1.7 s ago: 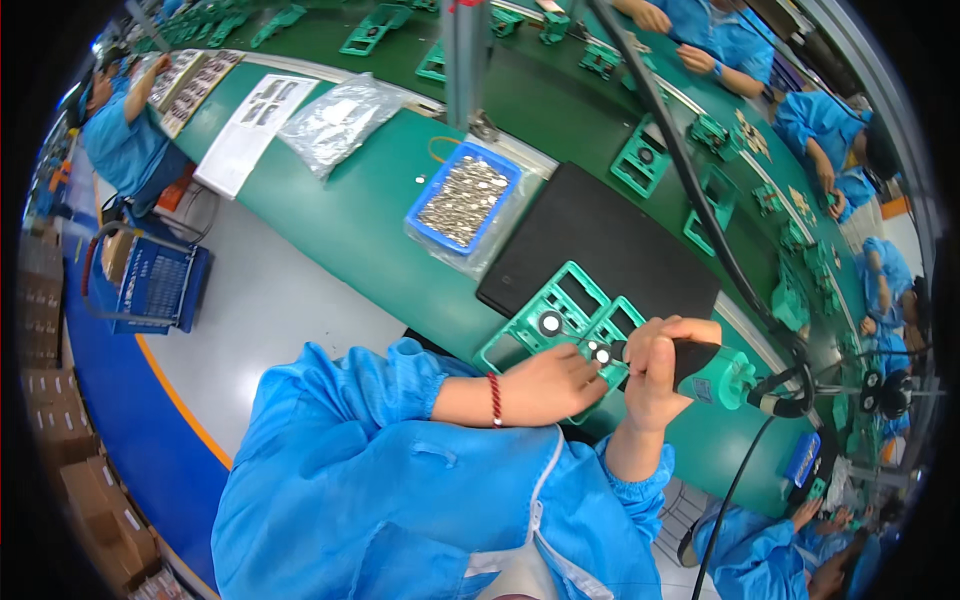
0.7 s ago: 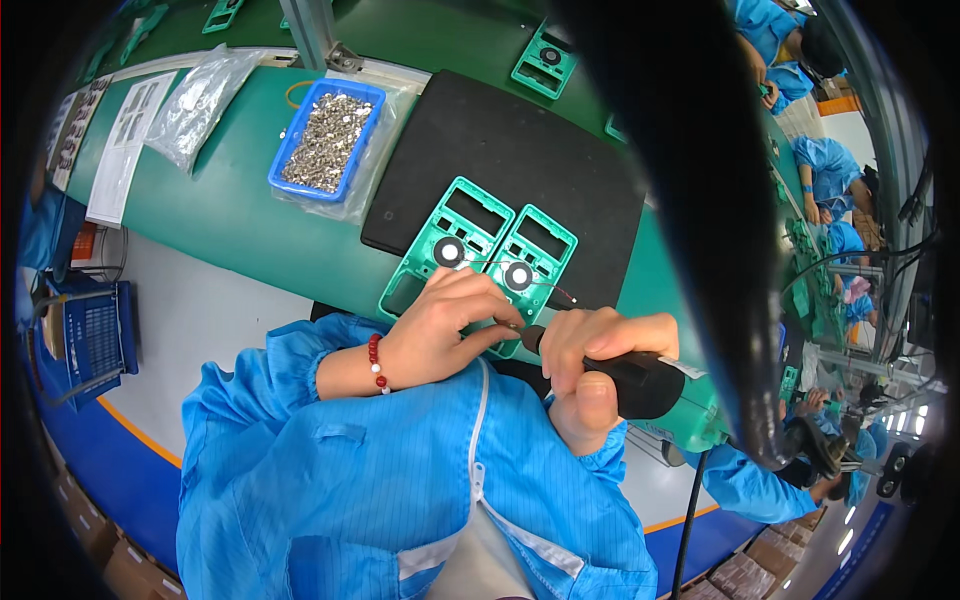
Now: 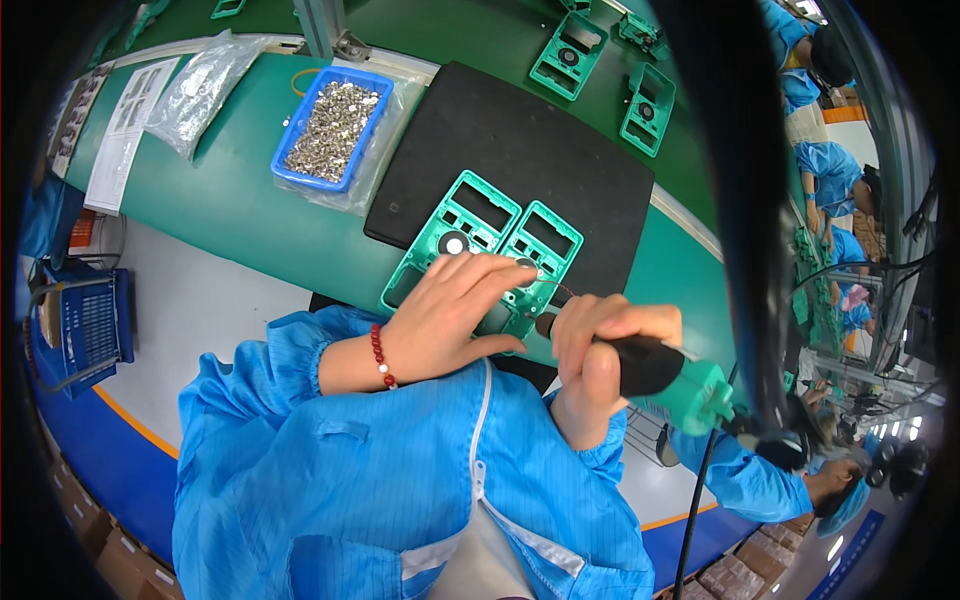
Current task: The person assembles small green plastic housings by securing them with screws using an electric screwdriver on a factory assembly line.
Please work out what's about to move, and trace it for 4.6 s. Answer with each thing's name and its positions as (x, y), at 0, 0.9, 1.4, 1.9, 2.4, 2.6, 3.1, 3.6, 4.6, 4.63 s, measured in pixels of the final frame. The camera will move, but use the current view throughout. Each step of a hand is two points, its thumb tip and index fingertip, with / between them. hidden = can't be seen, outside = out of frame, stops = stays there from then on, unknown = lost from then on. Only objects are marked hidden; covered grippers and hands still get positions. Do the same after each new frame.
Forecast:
green and black electric screwdriver: (660, 375) (626, 308) (609, 309) (705, 353) (686, 292) (682, 289) (662, 229) (612, 261) (580, 259) (581, 258)
left hand: (510, 343)/(530, 294) (485, 363)/(509, 282) (491, 355)/(515, 280) (444, 346)/(497, 292) (332, 149)/(338, 145) (337, 146)/(346, 140) (341, 145)/(347, 133) (455, 264)/(455, 245) (447, 273)/(470, 243) (447, 275)/(471, 245)
right hand: (595, 362)/(613, 323) (564, 280)/(585, 271) (553, 270)/(583, 266) (671, 338)/(682, 291) (697, 325)/(692, 230) (681, 320)/(686, 225) (639, 248)/(682, 166) (544, 244)/(571, 212) (491, 244)/(531, 215) (491, 245)/(532, 214)

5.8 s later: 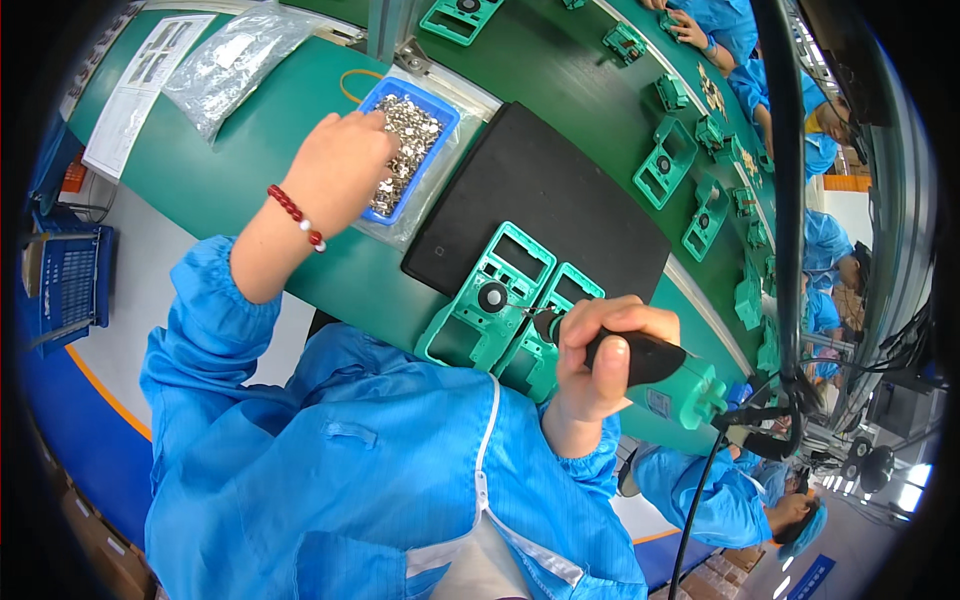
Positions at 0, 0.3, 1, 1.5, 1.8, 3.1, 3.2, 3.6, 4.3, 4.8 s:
green and black electric screwdriver: (660, 367) (639, 336) (622, 314) (616, 309) (609, 319) (642, 414) (645, 403) (622, 369) (605, 348) (598, 326)
left hand: (379, 166)/(380, 160) (387, 150)/(385, 145) (387, 160)/(386, 154) (443, 208)/(438, 200) (483, 330)/(495, 316) (494, 346)/(502, 305) (477, 283)/(481, 234) (387, 163)/(384, 153) (449, 222)/(435, 212) (470, 315)/(478, 301)
right hand: (608, 344)/(618, 312) (587, 308)/(599, 288) (567, 288)/(580, 277) (559, 278)/(573, 270) (550, 287)/(569, 277) (557, 407)/(595, 361) (585, 389)/(605, 348) (573, 344)/(589, 319) (551, 321)/(567, 303) (541, 306)/(555, 291)

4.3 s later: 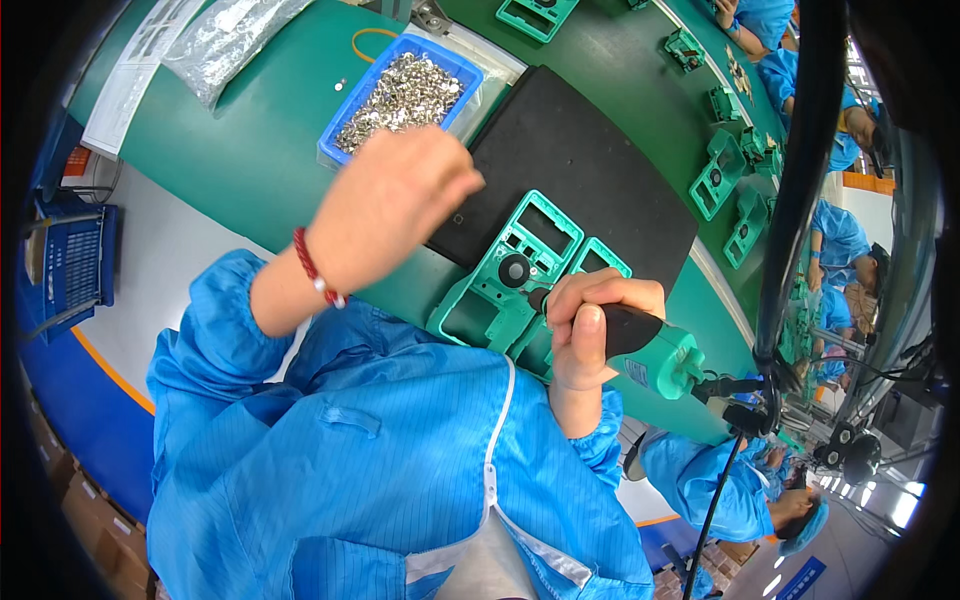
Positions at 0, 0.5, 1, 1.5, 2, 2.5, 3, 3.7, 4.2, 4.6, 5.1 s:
green and black electric screwdriver: (641, 340) (632, 292) (621, 321) (685, 406) (670, 426) (659, 429) (653, 374) (487, 190) (491, 167) (715, 373) (870, 494)
left hand: (468, 192)/(453, 180) (488, 295)/(497, 280) (486, 301)/(498, 282) (492, 305)/(502, 288) (507, 330)/(507, 307) (499, 328)/(502, 312) (486, 339)/(488, 300) (486, 351)/(495, 295) (493, 348)/(499, 300) (502, 359)/(513, 316) (491, 364)/(537, 332)
right hand: (583, 308)/(599, 287) (573, 290)/(586, 273) (563, 287)/(585, 269) (620, 357)/(639, 316) (610, 425)/(630, 358) (601, 428)/(621, 356) (603, 355)/(619, 306) (515, 232)/(549, 209) (513, 216)/(535, 206) (502, 219)/(539, 219) (714, 291)/(750, 284)

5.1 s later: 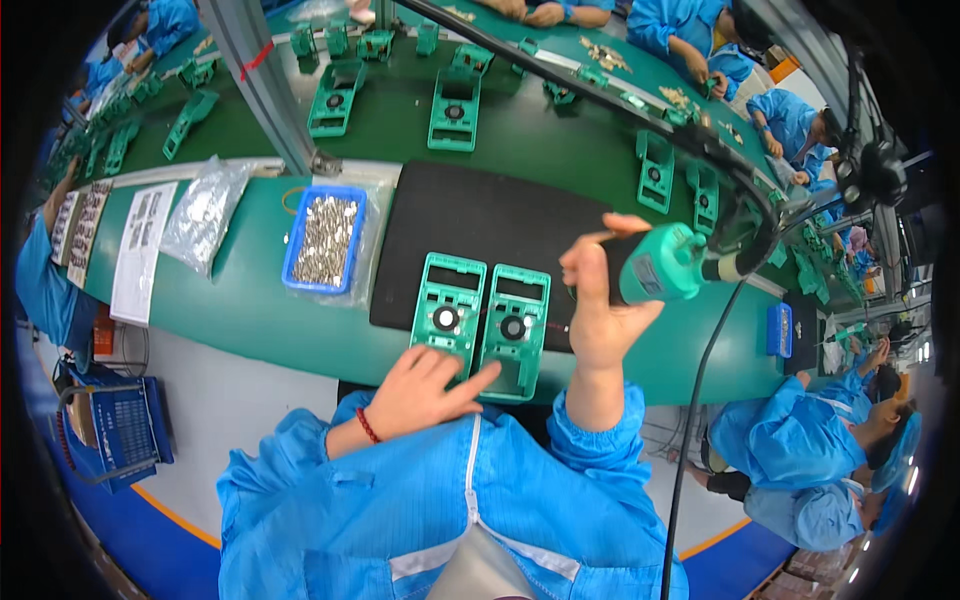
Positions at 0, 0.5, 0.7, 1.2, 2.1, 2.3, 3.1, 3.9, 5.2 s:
green and black electric screwdriver: (642, 265) (724, 290) (717, 276) (638, 274) (642, 274) (637, 290) (618, 285) stops
green plastic housing: (446, 315) (449, 301) (454, 218) (528, 116) (567, 138) stops
green plastic housing: (513, 331) (522, 318) (531, 225) (576, 129) (606, 149) stops
left hand: (474, 407)/(494, 364) (476, 391)/(476, 369) (477, 280)/(471, 261) (545, 158)/(540, 143) (525, 216)/(518, 186) (512, 206)/(507, 175) (524, 206)/(508, 180) (551, 216)/(527, 180) (534, 221)/(518, 183)
right hand: (573, 249)/(606, 223) (615, 272)/(629, 264) (567, 280)/(606, 267) (524, 298)/(551, 276) (520, 290)/(536, 276) (585, 275)/(544, 257) (477, 342)/(492, 301) (498, 342)/(513, 308) (481, 353)/(497, 316)

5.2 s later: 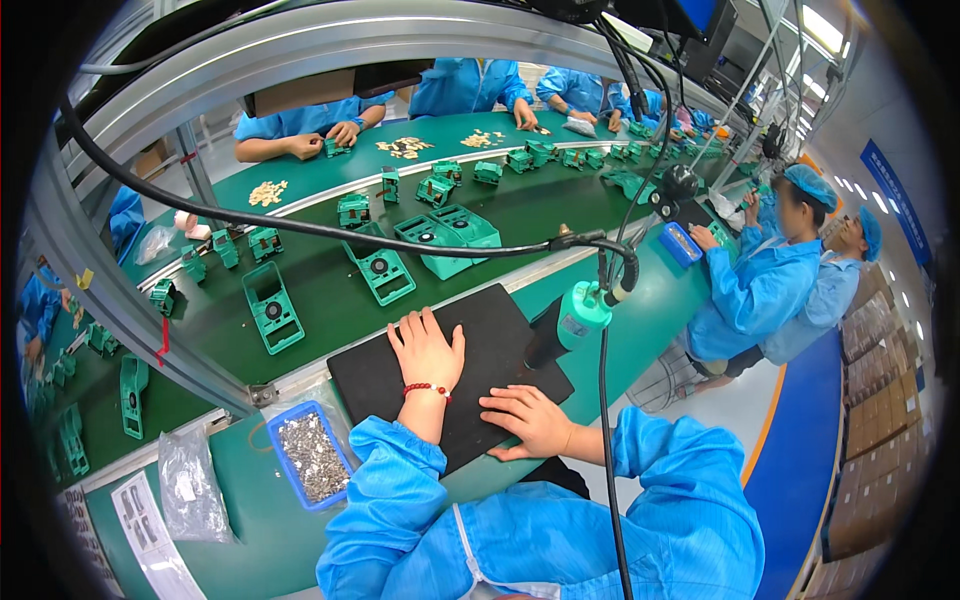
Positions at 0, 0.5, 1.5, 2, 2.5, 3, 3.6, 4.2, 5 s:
left hand: (456, 329)/(424, 309) (456, 329)/(425, 310) (463, 339)/(443, 310) (463, 345)/(445, 314) (467, 344)/(454, 321) (466, 343)/(454, 323) (461, 339)/(454, 325) (301, 453)/(298, 446) (318, 441)/(307, 444)
right hand: (496, 449)/(486, 416) (473, 478)/(457, 457) (408, 464)/(394, 433) (405, 467)/(391, 435) (409, 466)/(394, 434) (405, 464)/(391, 433) (406, 460)/(391, 442) (404, 480)/(417, 471) (403, 479)/(418, 471)

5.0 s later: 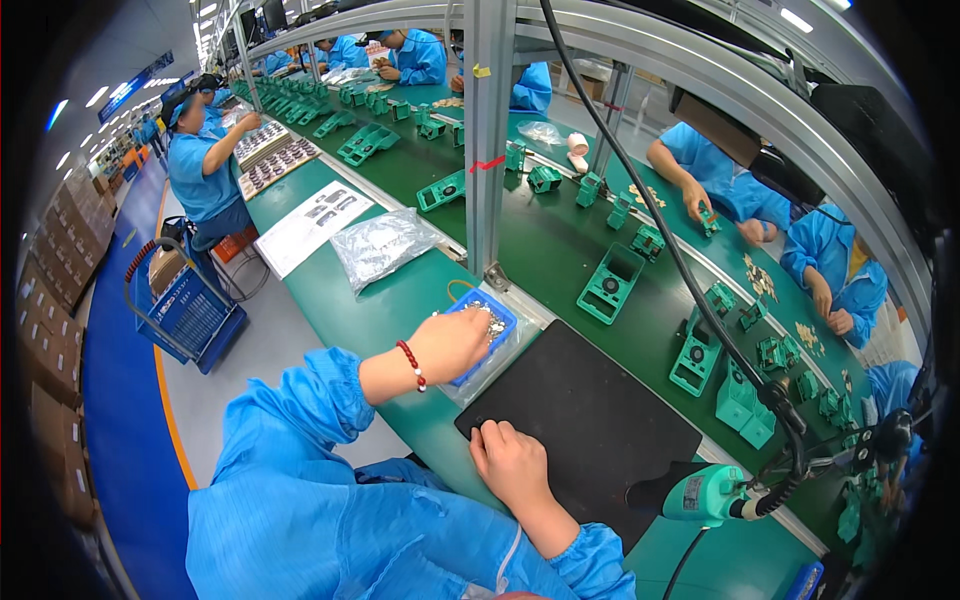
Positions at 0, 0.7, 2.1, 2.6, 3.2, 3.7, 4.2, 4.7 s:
green and black electric screwdriver: (693, 493) (693, 493) (677, 421) (677, 432) (675, 427) (668, 423) (651, 414) (642, 406)
left hand: (484, 341)/(476, 333) (609, 466)/(605, 467) (583, 470)/(595, 459) (590, 452)/(602, 441) (585, 442)/(596, 433) (587, 436)/(597, 428) (571, 431)/(584, 424) (569, 428)/(585, 419)
right hand: (477, 432)/(491, 444) (464, 462)/(479, 458) (618, 445)/(651, 398) (584, 431)/(631, 401) (581, 429)/(632, 400) (578, 426)/(625, 393) (574, 422)/(620, 389) (566, 416)/(612, 383)

